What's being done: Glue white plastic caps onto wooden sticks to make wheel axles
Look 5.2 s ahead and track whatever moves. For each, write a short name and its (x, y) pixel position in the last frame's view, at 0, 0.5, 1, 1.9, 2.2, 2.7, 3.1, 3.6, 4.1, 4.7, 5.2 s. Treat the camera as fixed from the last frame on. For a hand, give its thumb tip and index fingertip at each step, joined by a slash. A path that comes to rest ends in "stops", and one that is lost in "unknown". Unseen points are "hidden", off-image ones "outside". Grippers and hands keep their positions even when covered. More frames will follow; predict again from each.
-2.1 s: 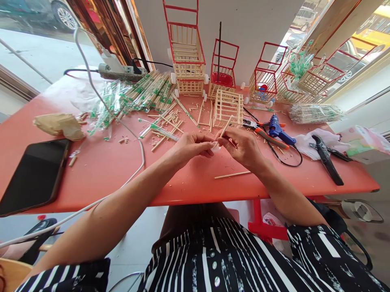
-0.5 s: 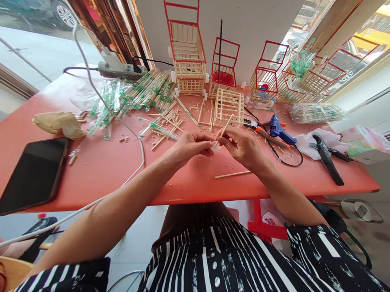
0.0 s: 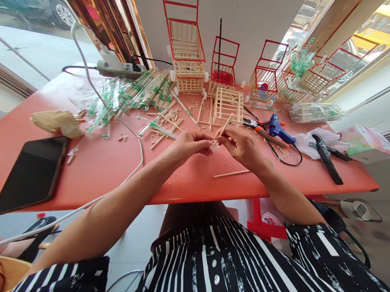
left hand: (219, 144)/(217, 144) (219, 144)/(217, 144) (216, 146)/(217, 145) (203, 144)/(211, 143) (205, 149)/(212, 145) (212, 152)/(211, 153) stops
right hand: (217, 137)/(219, 144) (216, 137)/(219, 143) (215, 139)/(217, 145) (214, 145)/(213, 148) stops

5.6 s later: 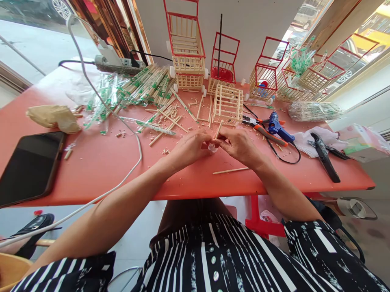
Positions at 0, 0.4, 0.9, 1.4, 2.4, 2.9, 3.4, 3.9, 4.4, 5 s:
left hand: (213, 149)/(208, 151) (211, 150)/(207, 152) (213, 149)/(208, 151) (212, 148)/(208, 151) (210, 150)/(207, 151) (209, 151)/(211, 148) (211, 149)/(216, 139) (213, 147)/(215, 147) stops
right hand: (212, 142)/(218, 145) (212, 141)/(218, 145) (211, 140)/(218, 145) (212, 140)/(218, 144) (212, 141)/(218, 145) (212, 139)/(219, 143) (216, 133)/(220, 139) (212, 138)/(218, 143) stops

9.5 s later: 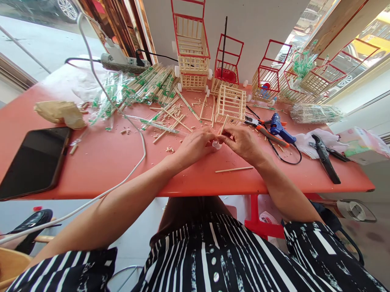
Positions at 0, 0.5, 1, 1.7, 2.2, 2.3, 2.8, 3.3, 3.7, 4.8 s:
left hand: (216, 146)/(215, 147) (216, 146)/(216, 147) (215, 146)/(217, 146) (200, 131)/(211, 129) (217, 145)/(219, 143) (216, 144)/(219, 144) (217, 145)/(217, 145) (215, 128)/(216, 125) (194, 127)/(197, 124) (216, 145)/(216, 145)

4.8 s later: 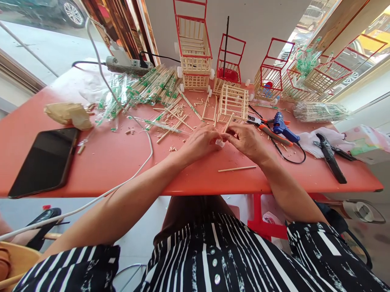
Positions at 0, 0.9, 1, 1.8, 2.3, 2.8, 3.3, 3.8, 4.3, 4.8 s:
left hand: (219, 144)/(219, 145) (219, 145)/(220, 143) (219, 144)/(220, 144) (219, 144)/(220, 143) (219, 144)/(221, 144) (218, 146)/(220, 144) (218, 144)/(221, 141) (220, 143)/(220, 140) (219, 143)/(222, 138) (219, 143)/(222, 137)

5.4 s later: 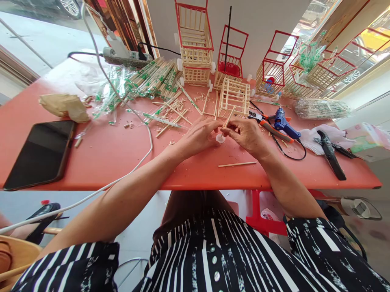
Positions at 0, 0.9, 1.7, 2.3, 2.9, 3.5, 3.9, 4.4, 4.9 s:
wooden stick with white plastic cap: (227, 122) (227, 123) (234, 116) (226, 122) (226, 123) (227, 114) (223, 119) (223, 120) (224, 124)
left hand: (219, 140)/(221, 135) (219, 140)/(223, 135) (215, 130)/(217, 119) (217, 139)/(221, 138) (219, 139)/(219, 140) (223, 135)/(221, 130) (217, 133)/(216, 135) (216, 133)/(219, 132) (217, 137)/(218, 136)
right hand: (219, 128)/(223, 134) (220, 129)/(224, 134) (225, 120)/(228, 126) (217, 128)/(222, 134) (217, 128)/(224, 135) (222, 119)/(223, 124) (217, 122)/(219, 129) (216, 121)/(220, 129) (219, 127)/(221, 132)

